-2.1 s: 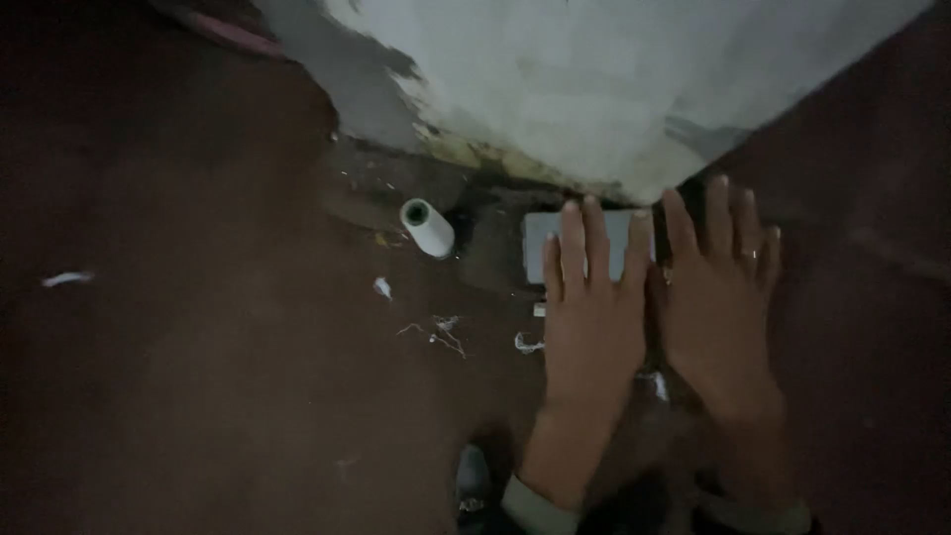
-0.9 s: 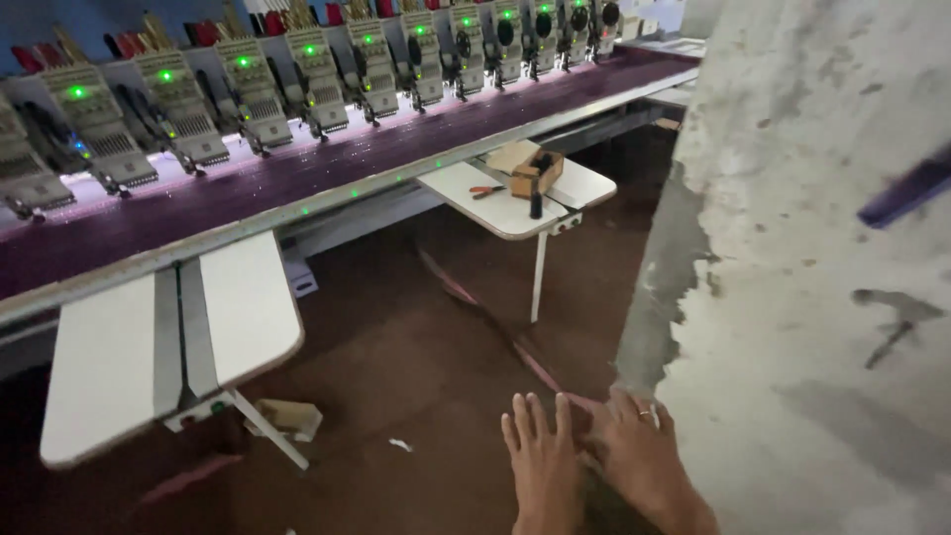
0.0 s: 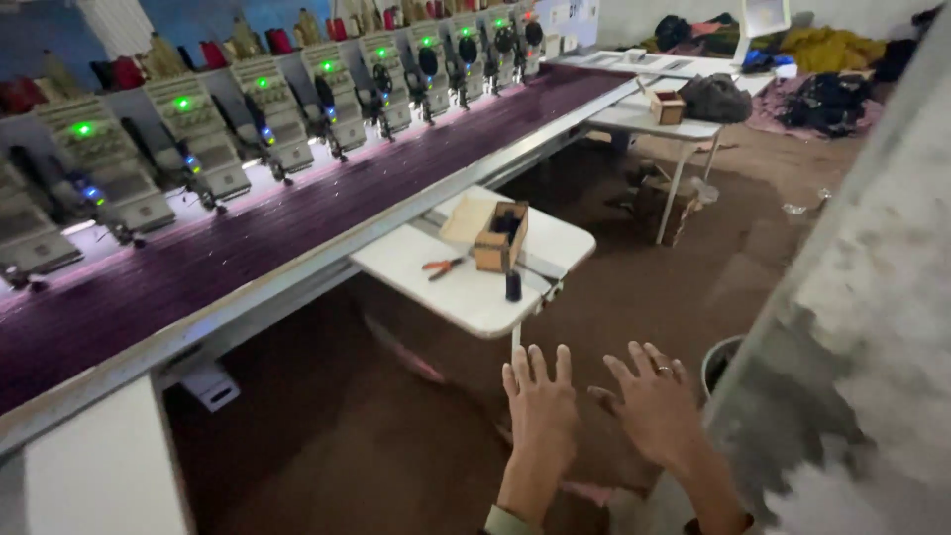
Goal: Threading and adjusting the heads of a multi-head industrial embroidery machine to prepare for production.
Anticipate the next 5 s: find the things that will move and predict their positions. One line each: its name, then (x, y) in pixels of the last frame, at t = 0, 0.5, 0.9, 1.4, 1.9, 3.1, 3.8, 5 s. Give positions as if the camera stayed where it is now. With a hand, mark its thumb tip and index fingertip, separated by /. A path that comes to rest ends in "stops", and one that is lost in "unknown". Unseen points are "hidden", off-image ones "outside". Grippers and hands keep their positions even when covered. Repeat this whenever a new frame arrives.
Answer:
left hand: (565, 391)/(559, 348) (566, 241)/(566, 218) (590, 174)/(586, 155) (605, 133)/(596, 125) (603, 101)/(595, 93) (563, 71)/(558, 63) (547, 84)/(547, 83) (532, 68)/(533, 69)
right hand: (595, 392)/(609, 358) (584, 251)/(599, 233) (615, 182)/(613, 164) (615, 124)/(624, 119) (610, 83)/(615, 82) (568, 70)/(571, 68) (545, 90)/(546, 84) (539, 84)/(539, 84)

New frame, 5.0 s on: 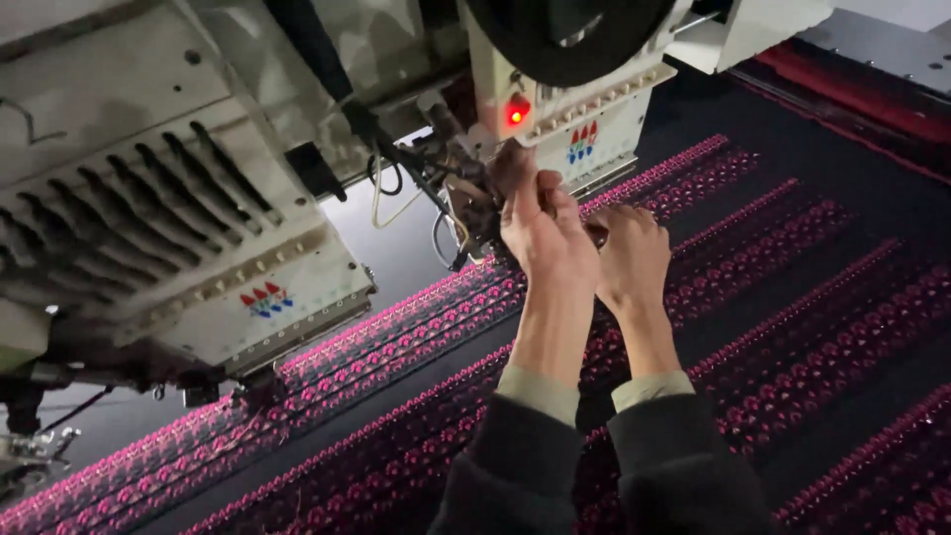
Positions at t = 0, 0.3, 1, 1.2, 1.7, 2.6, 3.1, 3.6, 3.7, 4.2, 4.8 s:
thin pink embroidery thread: hidden (581, 213) (569, 229) (547, 228) (539, 207) stops
left hand: (522, 159)/(535, 172) (543, 202)/(569, 231) (570, 235)/(568, 236) (542, 238)/(539, 234) (526, 220)/(543, 232) (523, 217)/(548, 218) (516, 211)/(545, 230) (535, 223)/(538, 229) (531, 222)/(537, 226) (533, 220)/(538, 228) (535, 214)/(553, 231)
right hand: (588, 231)/(587, 227) (599, 210)/(597, 218) (569, 231)/(565, 217) (547, 240)/(541, 217) (553, 203)/(552, 196) (551, 194)/(557, 192) (554, 195)/(555, 189) (554, 177)/(553, 179) (553, 181)/(554, 181) (543, 189)/(550, 186) (549, 201)/(555, 198)

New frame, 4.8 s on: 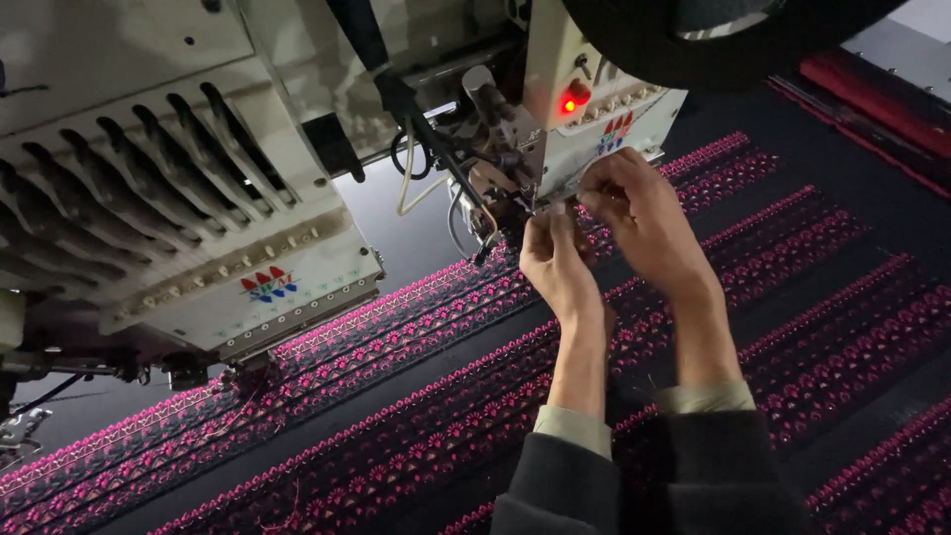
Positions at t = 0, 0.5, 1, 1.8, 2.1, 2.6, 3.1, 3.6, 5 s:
thin pink embroidery thread: (571, 198) (568, 198) (569, 194) (569, 200) (565, 198) (569, 196) (564, 198) (558, 202) (568, 221)
left hand: (560, 207)/(577, 226) (544, 216)/(569, 227) (553, 215)/(560, 220) (547, 202)/(574, 232) (545, 205)/(575, 227) (549, 221)/(553, 215) (549, 210)/(557, 213) (561, 220)/(565, 220) (561, 254)/(542, 223)
right hand: (579, 195)/(585, 192) (581, 186)/(584, 182) (584, 174)/(586, 172) (581, 198)/(581, 191) (578, 196)/(583, 190) (590, 174)/(588, 176) (576, 183)/(580, 181) (560, 183)/(566, 185) (589, 235)/(582, 215)

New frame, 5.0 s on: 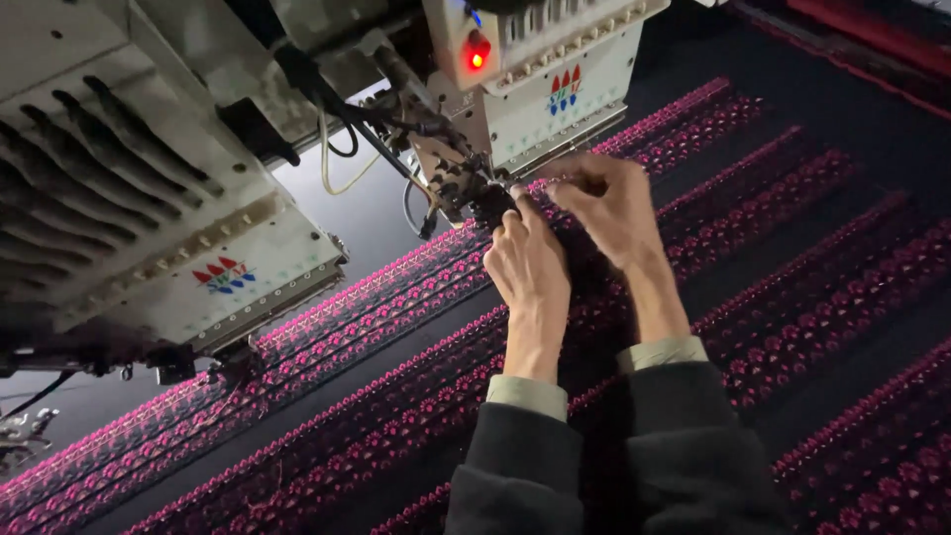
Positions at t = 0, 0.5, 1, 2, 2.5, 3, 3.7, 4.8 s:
thin pink embroidery thread: (535, 184) (521, 189) (515, 182) (567, 203) (524, 218) hidden hidden (505, 203)
left hand: (536, 221)/(513, 190) (534, 217)/(516, 189) (535, 218)/(514, 188) (542, 210)/(555, 202) (537, 252)/(551, 259) (465, 335)/(525, 352) (633, 285)/(667, 262) (511, 201)/(473, 277)
right hand: (551, 195)/(544, 175) (540, 203)/(525, 195) (542, 201)/(513, 178) (586, 213)/(582, 203) (541, 216)/(520, 205) (684, 345)/(603, 178) (709, 425)/(686, 320) outside/(721, 258)

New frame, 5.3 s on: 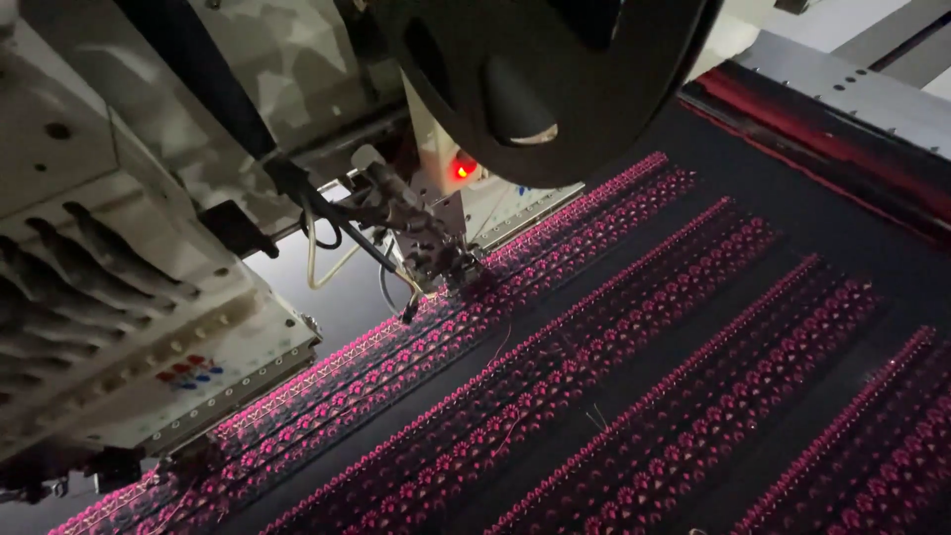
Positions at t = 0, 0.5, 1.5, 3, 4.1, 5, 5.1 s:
thin pink embroidery thread: (505, 336) (505, 336) (488, 265) (486, 254) (475, 270) (487, 282) (484, 281)
left hand: (482, 481)/outside (560, 524)/outside (485, 291)/(480, 267) (482, 278)/(480, 259) (458, 309)/(461, 306) (462, 335)/(477, 339) (449, 337)/(460, 339)

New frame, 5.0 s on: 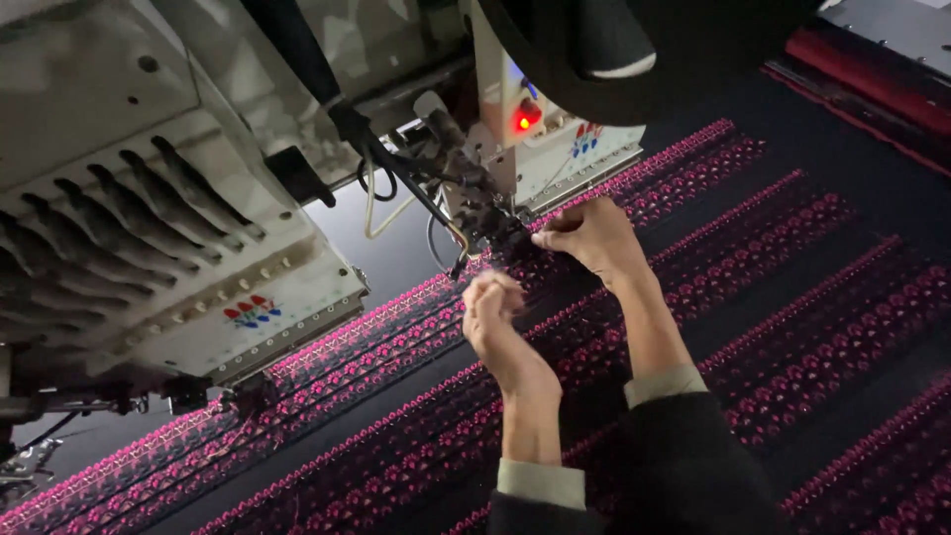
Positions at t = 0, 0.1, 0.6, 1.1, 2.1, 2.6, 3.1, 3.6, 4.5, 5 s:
thin pink embroidery thread: (526, 241) (524, 239) (525, 234) (539, 244) (592, 178) (583, 234) (553, 210) (559, 203) (629, 245) (549, 211)
left hand: (499, 289)/(515, 294) (487, 290)/(497, 293) (510, 286)/(501, 265) (586, 327)/(602, 314) (561, 172)/(569, 171) (563, 307)/(576, 302) (550, 308)/(559, 298) (540, 299)/(549, 288) (554, 288)/(565, 278) (546, 284)/(559, 276)
right hand: (533, 242)/(544, 235) (533, 242)/(543, 234) (534, 234)/(542, 237) (541, 249)/(538, 242) (622, 208)/(622, 220) (597, 227)/(594, 221) (564, 207)/(575, 192) (577, 189)/(587, 181) (658, 244)/(643, 233) (577, 216)/(570, 210)

